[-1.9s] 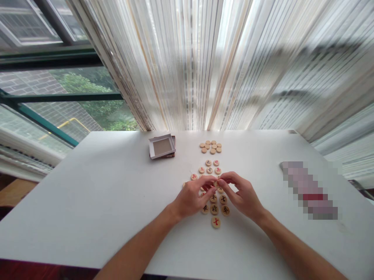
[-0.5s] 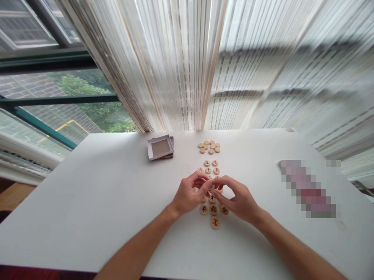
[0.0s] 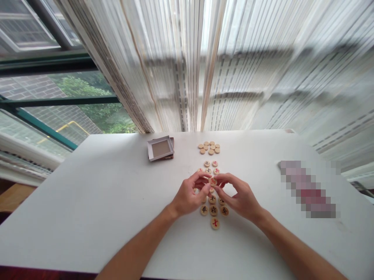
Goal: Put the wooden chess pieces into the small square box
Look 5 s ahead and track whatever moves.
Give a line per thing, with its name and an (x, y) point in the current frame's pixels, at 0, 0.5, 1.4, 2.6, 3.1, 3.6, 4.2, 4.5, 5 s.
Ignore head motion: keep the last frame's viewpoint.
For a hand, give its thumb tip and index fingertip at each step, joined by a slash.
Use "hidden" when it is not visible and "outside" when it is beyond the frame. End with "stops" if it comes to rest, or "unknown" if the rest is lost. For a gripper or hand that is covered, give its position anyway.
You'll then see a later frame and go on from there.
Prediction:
round wooden chess piece with red character: (213, 183) (214, 183) (215, 186) (211, 188) (211, 180) (233, 200) (234, 224) (229, 225) (226, 227)
left hand: (213, 186)/(213, 178) (215, 191)/(215, 180) (216, 193)/(217, 183) (212, 184)/(212, 183) (205, 179)/(208, 172) (183, 160)/(184, 160) stops
right hand: (216, 187)/(214, 179) (218, 185)/(215, 180) (218, 185)/(218, 184) (213, 192)/(213, 186) (214, 185)/(215, 178) (236, 197)/(237, 195) (237, 226)/(232, 223) (231, 224)/(229, 225) (230, 224)/(229, 225)

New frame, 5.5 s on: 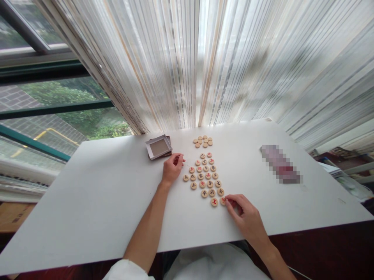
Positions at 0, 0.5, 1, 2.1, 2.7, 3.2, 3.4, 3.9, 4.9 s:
round wooden chess piece with red character: (198, 145) (198, 145) (198, 145) (198, 145) (194, 151) (202, 155) (207, 163) stops
left hand: (183, 156)/(184, 157) (183, 156)/(183, 156) (183, 156)/(183, 156) (200, 147)/(197, 144) (195, 152)/(193, 149) (203, 156)/(202, 155) (206, 160)/(206, 160) (207, 165)/(205, 162) (208, 167)/(206, 161)
right hand: (228, 201)/(225, 199) (229, 203)/(227, 198) (230, 201)/(227, 198) (223, 147)/(221, 147) (223, 147)/(221, 148) (211, 161)/(208, 155) (209, 167)/(206, 162) (211, 169)/(208, 162) (212, 167)/(208, 161)

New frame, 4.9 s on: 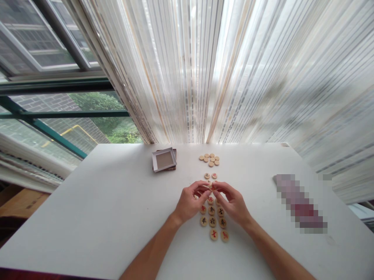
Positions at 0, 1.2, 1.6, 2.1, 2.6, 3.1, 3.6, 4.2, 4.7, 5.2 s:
round wooden chess piece with red character: (211, 187) (210, 190) (212, 189) (214, 192) (215, 193) (215, 194) (214, 192) (212, 197) (213, 194) (214, 193)
left hand: (211, 192)/(210, 184) (214, 194)/(213, 187) (213, 193)/(214, 187) (214, 196)/(214, 189) (214, 198)/(215, 191) (213, 199)/(216, 192) (213, 196)/(214, 190) (214, 196)/(211, 194) (211, 193)/(214, 190) (213, 198)/(215, 190)
right hand: (216, 192)/(212, 185) (215, 196)/(209, 184) (217, 194)/(210, 182) (217, 194)/(215, 189) (214, 195)/(216, 193) (217, 193)/(218, 195) (216, 196)/(214, 190) (213, 202)/(211, 197) (214, 200)/(213, 192) (217, 195)/(214, 190)

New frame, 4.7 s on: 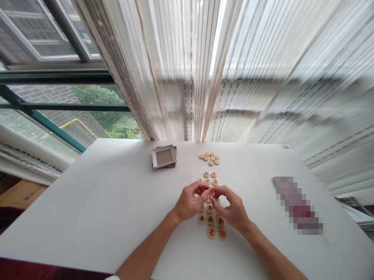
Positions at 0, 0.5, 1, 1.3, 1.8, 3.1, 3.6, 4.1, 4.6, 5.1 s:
round wooden chess piece with red character: (212, 193) (213, 192) (214, 193) (212, 192) (212, 191) (213, 193) (213, 192) (214, 194) (228, 180) (226, 181)
left hand: (210, 192)/(212, 189) (212, 197)/(213, 188) (214, 200)/(215, 191) (212, 198)/(214, 189) (211, 194)/(213, 187) (211, 194)/(214, 188) (213, 199)/(213, 189) (213, 200)/(215, 191) (199, 184)/(199, 178) (184, 170)/(184, 168)
right hand: (213, 199)/(212, 191) (215, 194)/(213, 189) (215, 193)/(214, 193) (216, 193)/(214, 190) (214, 196)/(212, 188) (215, 196)/(213, 189) (216, 195)/(214, 189) (213, 196)/(216, 193) (230, 179)/(229, 177) (225, 180)/(225, 179)

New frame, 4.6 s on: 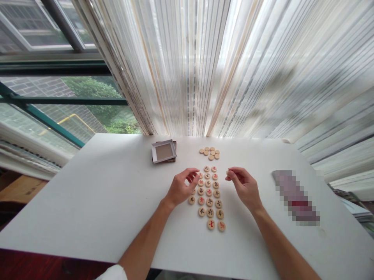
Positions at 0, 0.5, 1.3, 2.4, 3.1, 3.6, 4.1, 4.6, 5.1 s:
round wooden chess piece with black character: (202, 151) (202, 151) (202, 151) (203, 150) (215, 179) (216, 185) (216, 186) (211, 187) (213, 188)
left hand: (199, 178)/(200, 171) (184, 164)/(184, 163) (185, 165)/(184, 163) (203, 154)/(204, 149) (214, 181)/(213, 174) (213, 189)/(214, 183) (211, 188)/(214, 182) (209, 185)/(211, 183) (212, 187)/(213, 184)
right hand: (230, 173)/(230, 171) (226, 174)/(225, 173) (226, 173)/(224, 175) (239, 164)/(235, 166) (225, 182)/(222, 175) (217, 189)/(214, 183) (215, 189)/(214, 182) (214, 191)/(214, 186) (213, 192)/(213, 185)

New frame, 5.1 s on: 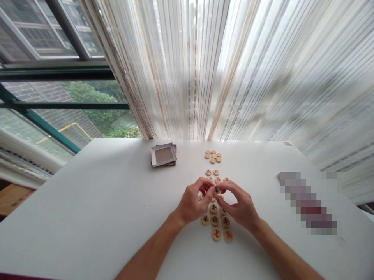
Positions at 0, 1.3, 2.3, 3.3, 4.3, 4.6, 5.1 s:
left hand: (216, 189)/(216, 187) (215, 189)/(217, 185) (215, 191)/(217, 184) (215, 191)/(216, 182) (217, 196)/(219, 185) stops

